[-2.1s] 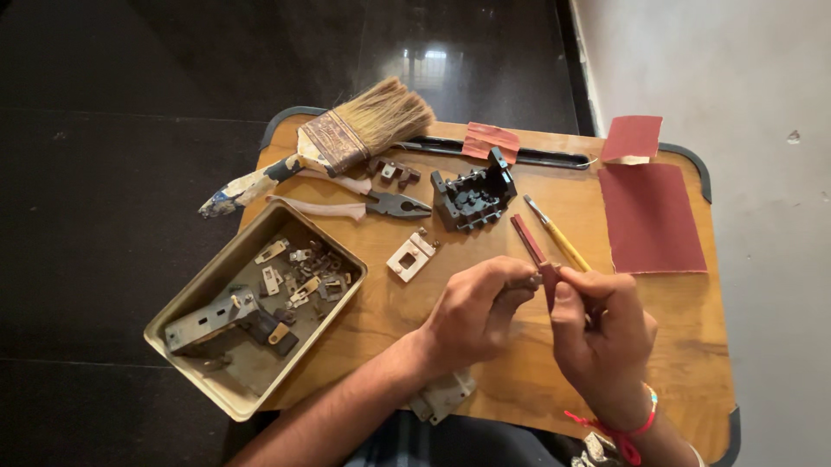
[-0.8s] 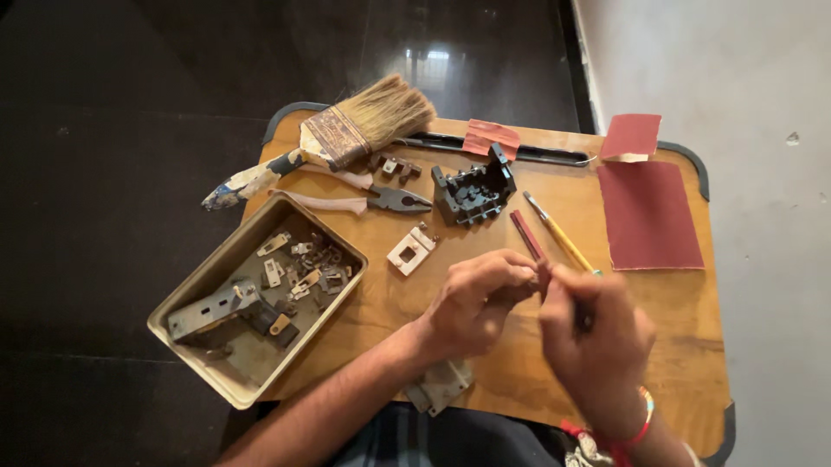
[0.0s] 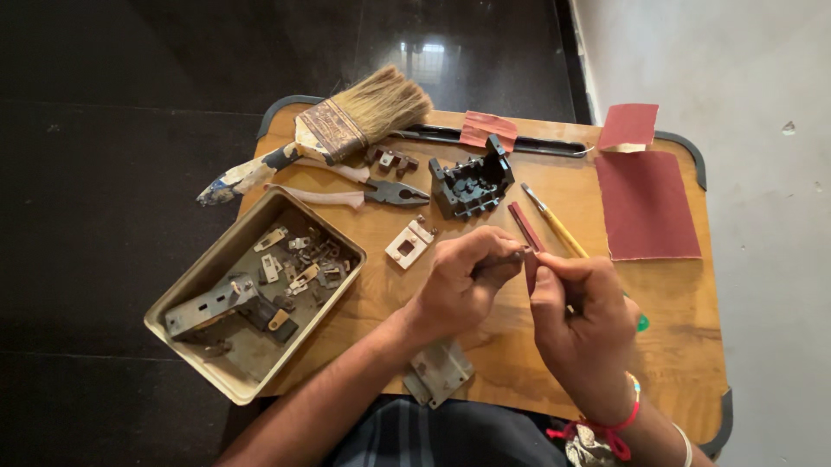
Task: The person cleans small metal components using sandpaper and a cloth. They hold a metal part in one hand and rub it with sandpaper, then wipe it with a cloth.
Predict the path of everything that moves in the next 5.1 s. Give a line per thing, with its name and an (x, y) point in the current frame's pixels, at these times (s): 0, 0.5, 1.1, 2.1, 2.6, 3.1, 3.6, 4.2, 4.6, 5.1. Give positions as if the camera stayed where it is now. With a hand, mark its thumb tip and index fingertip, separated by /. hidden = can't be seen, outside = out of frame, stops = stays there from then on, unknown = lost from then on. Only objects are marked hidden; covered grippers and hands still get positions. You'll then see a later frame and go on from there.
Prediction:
small dark metal contact part: (510, 257) (535, 280) (527, 268) (525, 289) (532, 288) (519, 274) (521, 274) (525, 279) (531, 282) (521, 273)
rolled piece of red sandpaper: (531, 271) (558, 253) (574, 283) (553, 268) (556, 262) (576, 260) (556, 262) (553, 285) (556, 270) (590, 270)
left hand: (514, 264)/(511, 253) (529, 285)/(529, 275) (528, 279)/(520, 267) (527, 292)/(531, 278) (534, 292)/(532, 281) (533, 283)/(521, 272) (535, 278)/(528, 264) (532, 283)/(526, 272) (529, 285)/(529, 275) (530, 283)/(515, 270)
right hand: (545, 272)/(553, 266) (573, 253)/(572, 252) (601, 274)/(601, 268) (563, 281)/(571, 286) (572, 262)/(578, 262) (596, 243)/(564, 240) (558, 277)/(561, 251) (563, 280)/(570, 271) (564, 277)/(572, 270) (599, 276)/(617, 262)

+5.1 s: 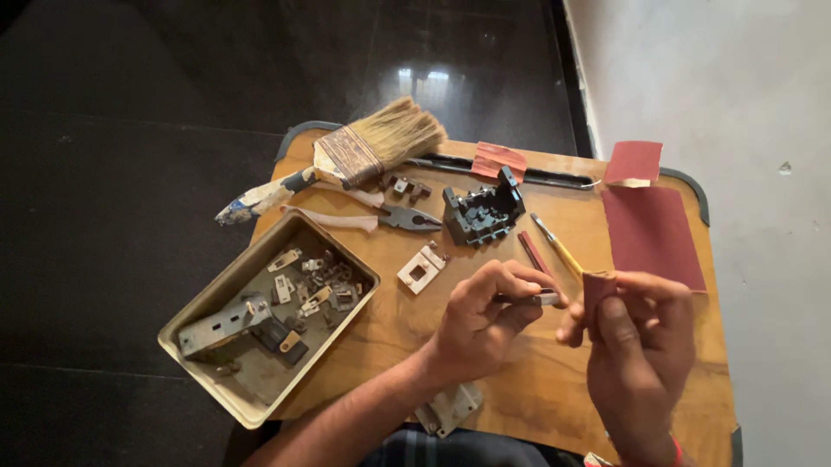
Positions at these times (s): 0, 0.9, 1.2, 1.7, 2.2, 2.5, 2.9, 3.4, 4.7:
rolled piece of red sandpaper: (597, 298) (598, 284) (579, 291) (567, 283) (544, 289) (554, 304) (549, 308) stops
left hand: (538, 308)/(524, 295) (521, 309)/(522, 287) (508, 310)/(510, 298) (532, 296)/(538, 272) (527, 291)/(533, 271) (534, 299)/(541, 278) (539, 304)/(541, 284) (539, 307)/(550, 287) (534, 306)/(540, 288)
right hand: (606, 304)/(624, 292) (610, 297)/(616, 286) (595, 297)/(601, 292) (585, 297)/(589, 287) (547, 327)/(553, 312) (574, 315)/(572, 283) (568, 319)/(566, 293) stops

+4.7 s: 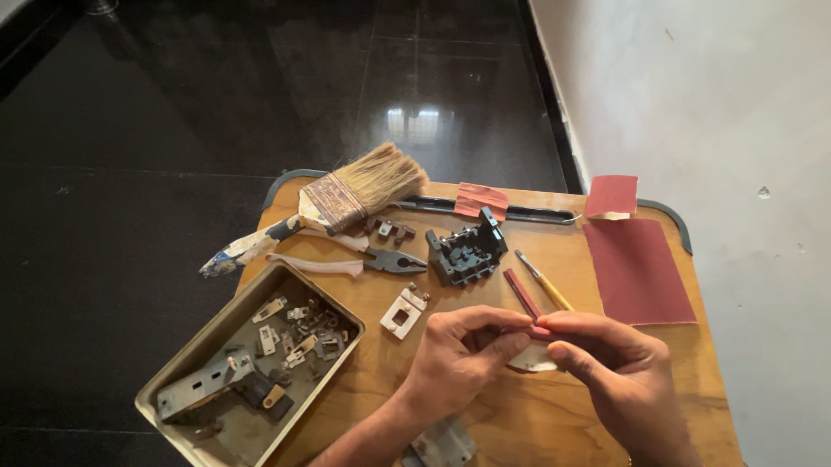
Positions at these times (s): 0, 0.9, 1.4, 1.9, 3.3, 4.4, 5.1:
rolled piece of red sandpaper: (534, 344) (525, 340) (529, 337) (532, 333) (590, 310) (562, 322) (550, 337)
right hand: (560, 351)/(554, 325) (548, 346)/(548, 329) (551, 341)/(543, 323) (549, 342)/(544, 328) (608, 321)/(607, 314) (564, 340)/(571, 324) (552, 349)/(567, 348)

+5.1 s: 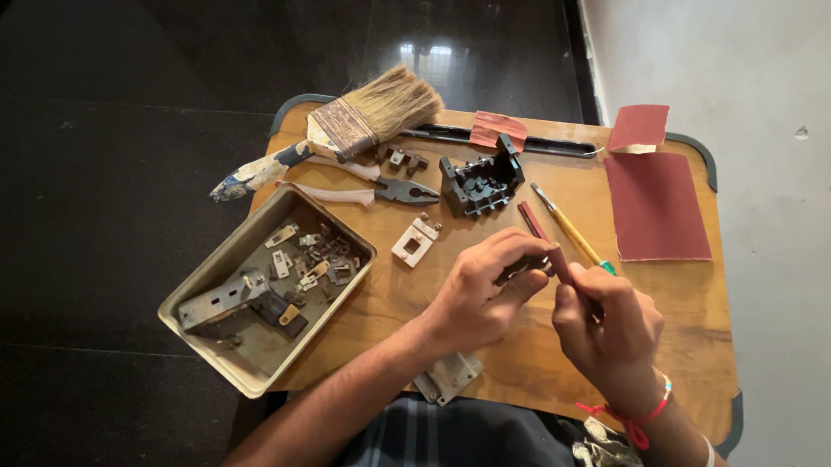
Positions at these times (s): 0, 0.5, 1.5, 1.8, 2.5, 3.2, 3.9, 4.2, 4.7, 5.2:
small dark metal contact part: (523, 267) (517, 267) (518, 275) (512, 268) (521, 276) (521, 275) (514, 281) (520, 277) (530, 287) (532, 289)
rolled piece of red sandpaper: (562, 270) (554, 272) (555, 277) (547, 283) (556, 262) (575, 285) (545, 290) (553, 288) (594, 279) (560, 276)
left hand: (543, 278)/(548, 252) (539, 278)/(545, 255) (536, 289)/(544, 263) (534, 282)/(540, 262) (537, 293)/(542, 272) (524, 284)/(540, 267) (539, 298)/(541, 276) (540, 291)/(541, 266) (552, 298)/(540, 263) (553, 294)/(543, 266)
right hand: (563, 282)/(579, 280) (562, 288)/(567, 279) (568, 287)/(573, 279) (560, 293)/(564, 286) (567, 279)/(574, 272) (593, 305)/(612, 279) (562, 303)/(566, 290) (564, 304)/(568, 296) (616, 293)/(621, 285) (569, 288)/(570, 271)

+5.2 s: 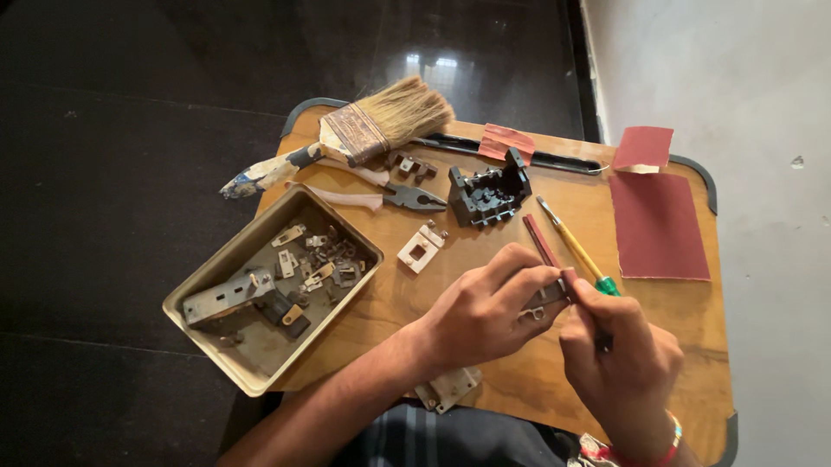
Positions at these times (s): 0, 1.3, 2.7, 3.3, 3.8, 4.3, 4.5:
small dark metal contact part: (544, 297) (539, 294) (541, 291) (547, 286) (554, 295) (558, 286) (555, 286)
left hand: (565, 304)/(557, 276) (553, 298)/(546, 267) (552, 303)/(554, 271) (557, 293)/(550, 262) (558, 296)/(558, 267) (563, 294)/(556, 262) (555, 291)/(555, 257)
right hand: (579, 299)/(582, 282) (569, 296)/(576, 286) (582, 307)/(580, 298) (591, 303)/(602, 299) (577, 290)/(586, 279) (580, 293)/(589, 280) (577, 299)/(587, 286)

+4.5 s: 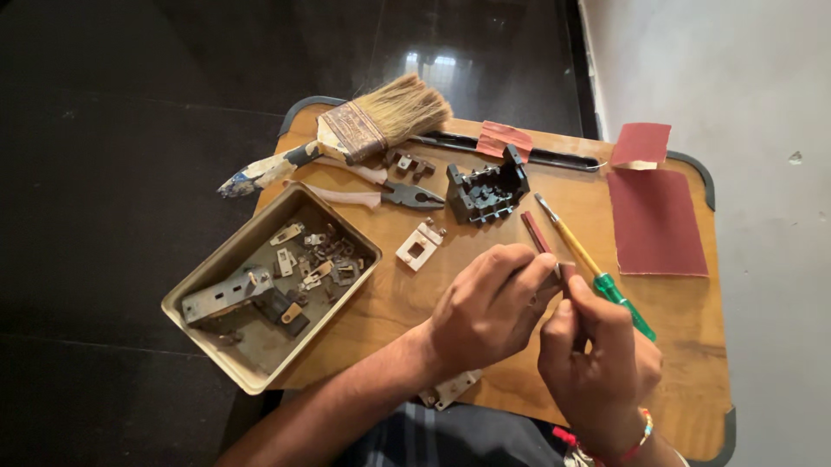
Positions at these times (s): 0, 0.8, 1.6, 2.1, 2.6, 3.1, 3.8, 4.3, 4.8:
small dark metal contact part: (547, 284) (548, 282) (520, 271) (515, 260) (509, 284) (543, 268) (532, 272) stops
rolled piece of red sandpaper: (567, 279) (564, 280) (568, 275) (567, 258) (532, 253) (556, 247) (549, 266) stops
left hand: (547, 289)/(546, 255) (544, 288)/(542, 260) (523, 259)/(529, 256) (495, 241)/(518, 250) (506, 264)/(520, 281) (552, 296)/(557, 253) (531, 278)/(534, 262) (522, 272)/(526, 259) (525, 273)/(529, 260)
right hand: (569, 297)/(579, 284) (564, 300)/(576, 287) (587, 282)/(572, 270) (569, 281)/(564, 262) (530, 289)/(522, 260) (568, 271)/(552, 255) (554, 281)/(563, 267) (546, 288)/(554, 274) (551, 286)/(556, 273)

